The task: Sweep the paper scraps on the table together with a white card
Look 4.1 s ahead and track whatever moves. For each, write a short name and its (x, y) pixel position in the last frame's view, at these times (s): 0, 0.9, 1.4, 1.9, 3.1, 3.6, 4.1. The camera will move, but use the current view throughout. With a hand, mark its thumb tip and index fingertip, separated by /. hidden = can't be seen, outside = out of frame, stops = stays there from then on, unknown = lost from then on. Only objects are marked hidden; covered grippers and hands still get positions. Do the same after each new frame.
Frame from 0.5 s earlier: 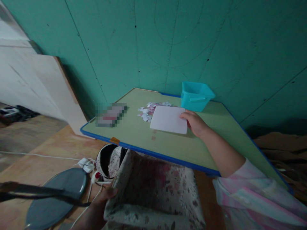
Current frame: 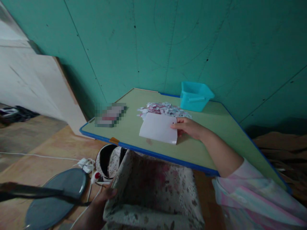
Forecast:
white card: (159, 128) (155, 138) (163, 115) (158, 126) (187, 102) (176, 116) (181, 125)
patterned fabric-lined basket: (154, 192) (154, 192) (154, 192) (152, 191) hidden hidden (154, 184)
left hand: (118, 196)/(124, 175) (122, 194)/(127, 172) (121, 192)/(127, 173) (118, 189)/(125, 175) unknown
right hand: (170, 127)/(169, 128) (170, 138)/(166, 138) (176, 114)/(174, 115) (168, 124)/(168, 126) (203, 99)/(197, 97) (192, 110)/(183, 113) (201, 120)/(194, 121)

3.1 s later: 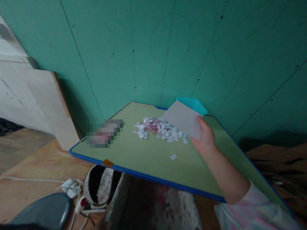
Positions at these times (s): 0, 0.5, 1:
white card: (183, 119) (173, 132) (178, 143)
right hand: (198, 117)/(192, 115) (188, 127)/(179, 128) (197, 139)/(190, 138)

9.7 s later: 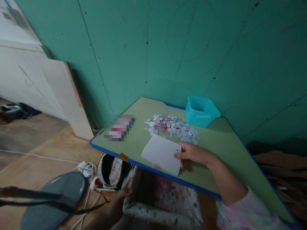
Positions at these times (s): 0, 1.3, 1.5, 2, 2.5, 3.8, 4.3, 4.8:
white card: (162, 154) (162, 154) (162, 158) (182, 128) (186, 131) (169, 147) (169, 158) (168, 161)
patterned fabric-lined basket: (164, 198) (155, 210) (158, 210) (159, 210) (158, 204) (160, 208) (160, 207) hidden
left hand: (133, 189)/(139, 174) (121, 202)/(129, 187) (125, 202)/(130, 182) (129, 198)/(138, 194) (129, 199)/(130, 180) (131, 199)/(135, 186) (130, 197)/(137, 188) unknown
right hand: (173, 156)/(174, 154) (173, 155)/(173, 155) (173, 158)/(173, 159) (194, 124)/(191, 123) (194, 125)/(193, 125) (179, 145)/(178, 142) (179, 157)/(178, 153) (181, 159)/(176, 156)

